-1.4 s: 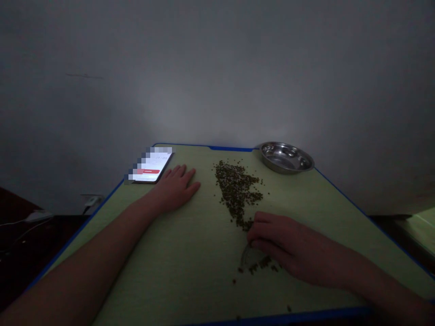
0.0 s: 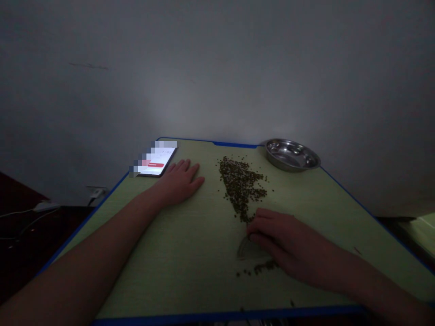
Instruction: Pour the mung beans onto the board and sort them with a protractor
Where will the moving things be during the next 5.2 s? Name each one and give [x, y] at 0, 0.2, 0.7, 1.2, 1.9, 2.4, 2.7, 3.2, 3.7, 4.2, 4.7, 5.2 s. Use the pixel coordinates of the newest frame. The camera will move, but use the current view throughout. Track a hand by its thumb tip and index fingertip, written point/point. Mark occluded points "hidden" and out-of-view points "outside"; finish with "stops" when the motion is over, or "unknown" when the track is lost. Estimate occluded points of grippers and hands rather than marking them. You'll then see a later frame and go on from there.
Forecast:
clear plastic protractor: [254, 248] [255, 233] [275, 254] [277, 278] [278, 292] [282, 258] [265, 256] [250, 261] [251, 278] [255, 290] [257, 294] [283, 257]
right hand: [254, 234]/[250, 243] [256, 225]/[256, 235] [273, 240]/[271, 249] [273, 262]/[270, 272] [271, 274]/[271, 286] [275, 247]/[274, 257] [258, 243]/[256, 253] [244, 247]/[245, 258] [244, 262]/[247, 275] [246, 271]/[253, 283] [249, 275]/[252, 287] [278, 242]/[272, 248]

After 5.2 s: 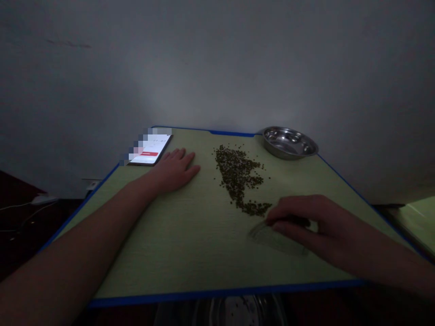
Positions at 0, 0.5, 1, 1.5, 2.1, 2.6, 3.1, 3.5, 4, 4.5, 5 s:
clear plastic protractor: [276, 239] [286, 182] [276, 176] [256, 223] [266, 196] [284, 214] [251, 189] [258, 166] [225, 169] [202, 177] [240, 186]
pile of mung beans: [237, 173] [237, 173] [237, 173] [237, 173] [237, 173] [237, 173] [234, 171] [235, 170] [231, 171] [229, 168] [237, 172]
left hand: [198, 167]/[194, 156] [197, 167]/[193, 155] [195, 168]/[190, 156] [195, 168]/[191, 156] [195, 169]/[192, 157] [195, 169]/[192, 157] [195, 170]/[191, 157] [196, 170]/[191, 157] [183, 156]/[187, 152] [182, 155]/[187, 152] [184, 164]/[191, 155]
right hand: [271, 225]/[265, 231] [291, 172]/[284, 175] [277, 168]/[272, 173] [254, 217]/[250, 220] [265, 188]/[265, 195] [284, 210]/[282, 213] [244, 184]/[246, 186] [253, 158]/[255, 162] [222, 159]/[214, 163] [213, 174]/[203, 179] [253, 181]/[240, 185]

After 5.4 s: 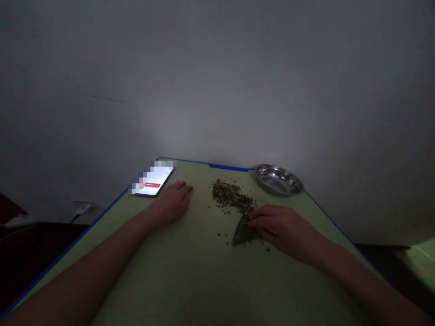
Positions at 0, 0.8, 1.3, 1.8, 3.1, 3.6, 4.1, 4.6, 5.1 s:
clear plastic protractor: [243, 230] [250, 216] [266, 214] [262, 223] [261, 242] [263, 243] [264, 244] [281, 254] [297, 284]
pile of mung beans: [237, 212] [240, 213] [241, 214] [242, 215] [240, 219] [241, 220] [240, 222] [243, 224] [243, 224]
right hand: [258, 226]/[247, 231] [260, 216]/[250, 214] [268, 215]/[257, 212] [264, 222]/[256, 222] [261, 235]/[257, 242] [262, 237]/[258, 243] [264, 241]/[260, 245] [281, 246]/[279, 251] [295, 268]/[295, 278]

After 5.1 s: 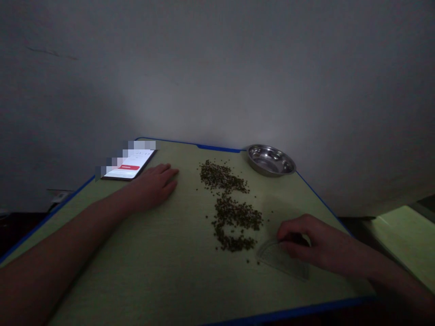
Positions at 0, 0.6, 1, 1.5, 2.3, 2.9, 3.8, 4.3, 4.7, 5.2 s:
clear plastic protractor: [283, 259] [271, 264] [258, 278] [250, 304] [277, 245] [276, 262] [270, 300] [262, 302] [243, 302] [233, 299]
right hand: [282, 245]/[282, 253] [269, 250]/[271, 261] [260, 264]/[258, 270] [253, 294]/[252, 303] [270, 229]/[274, 242] [271, 251]/[276, 263] [271, 286]/[266, 293] [263, 287]/[260, 296] [244, 286]/[242, 296] [233, 284]/[237, 296]

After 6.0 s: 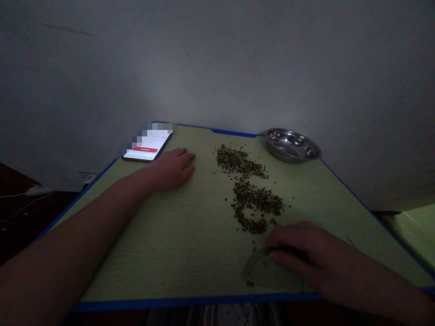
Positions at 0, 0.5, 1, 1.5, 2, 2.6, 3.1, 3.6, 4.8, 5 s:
clear plastic protractor: [272, 271] [297, 255] [287, 270] [276, 277] [295, 246] [288, 265] [292, 267] [279, 278] [288, 253] [289, 242]
right hand: [270, 255]/[266, 261] [293, 239]/[289, 246] [284, 255]/[278, 262] [276, 261]/[270, 265] [291, 230]/[294, 242] [285, 249]/[282, 260] [288, 255]/[284, 264] [280, 262]/[276, 270] [286, 238]/[285, 249] [284, 227]/[284, 239]

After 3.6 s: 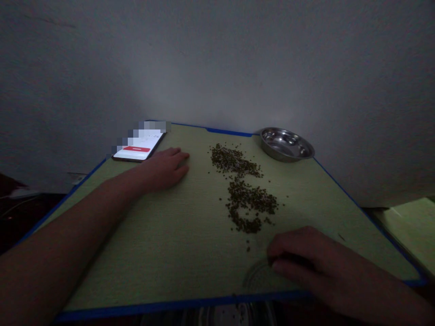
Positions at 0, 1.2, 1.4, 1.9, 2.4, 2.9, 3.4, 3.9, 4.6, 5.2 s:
clear plastic protractor: [273, 278] [283, 252] [283, 242] [265, 257] [266, 285] [279, 235] [274, 233] [283, 250] [273, 269] [279, 267]
right hand: [274, 262]/[270, 270] [280, 238]/[279, 248] [278, 227]/[278, 238] [261, 240]/[259, 246] [264, 272]/[263, 279] [278, 225]/[280, 236] [270, 222]/[270, 232] [282, 238]/[277, 245] [273, 252]/[268, 258] [276, 253]/[271, 259]

